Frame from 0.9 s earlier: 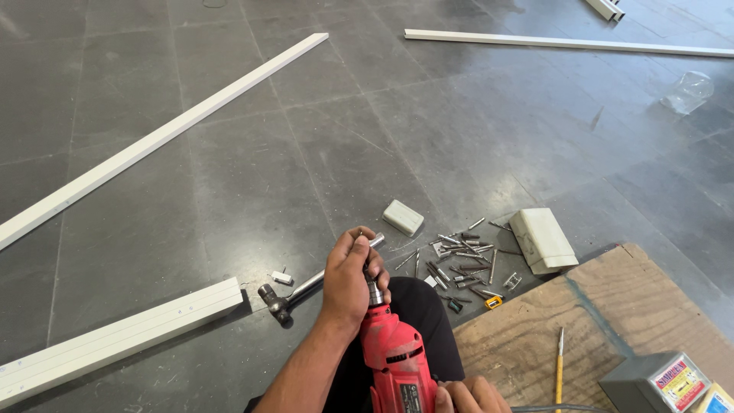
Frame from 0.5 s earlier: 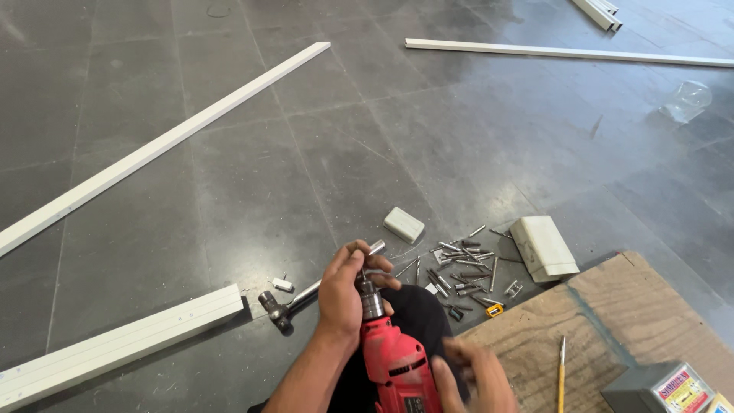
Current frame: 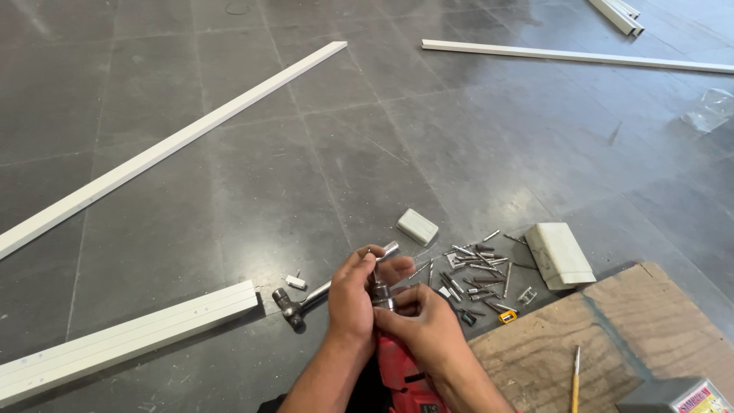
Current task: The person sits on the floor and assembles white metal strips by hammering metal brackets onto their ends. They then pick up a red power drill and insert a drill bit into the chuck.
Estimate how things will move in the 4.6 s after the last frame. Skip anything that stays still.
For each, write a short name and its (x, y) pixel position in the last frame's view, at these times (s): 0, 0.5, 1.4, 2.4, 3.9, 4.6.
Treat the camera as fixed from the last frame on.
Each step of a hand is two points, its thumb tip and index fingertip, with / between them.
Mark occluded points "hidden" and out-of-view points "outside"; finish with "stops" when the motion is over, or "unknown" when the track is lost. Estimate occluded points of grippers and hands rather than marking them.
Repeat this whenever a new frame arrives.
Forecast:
thin metal drill bit: (375, 275) (377, 280) (382, 286) (377, 284) (373, 294) (374, 291)
left hand: (367, 257)/(381, 251) (368, 259)/(382, 252) (372, 268)/(385, 261) (369, 271)/(382, 264) (360, 278)/(377, 268) (364, 275)/(381, 266)
right hand: (376, 309)/(385, 304) (388, 312)/(393, 304) (386, 314)/(398, 312) (379, 323)/(399, 311) (375, 333)/(403, 317) (403, 315)/(424, 295)

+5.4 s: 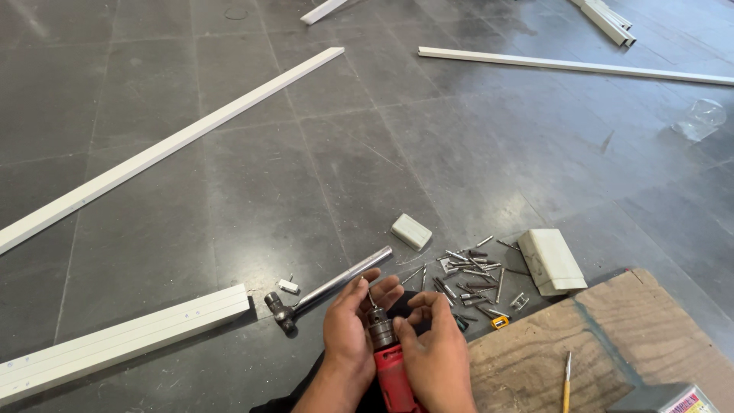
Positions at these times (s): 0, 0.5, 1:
thin metal drill bit: (370, 297) (325, 292) (281, 288)
left hand: (361, 280)/(380, 268) (344, 274)/(360, 263) (264, 283)/(275, 267)
right hand: (390, 317)/(414, 300) (400, 306)/(417, 298) (468, 293)/(450, 290)

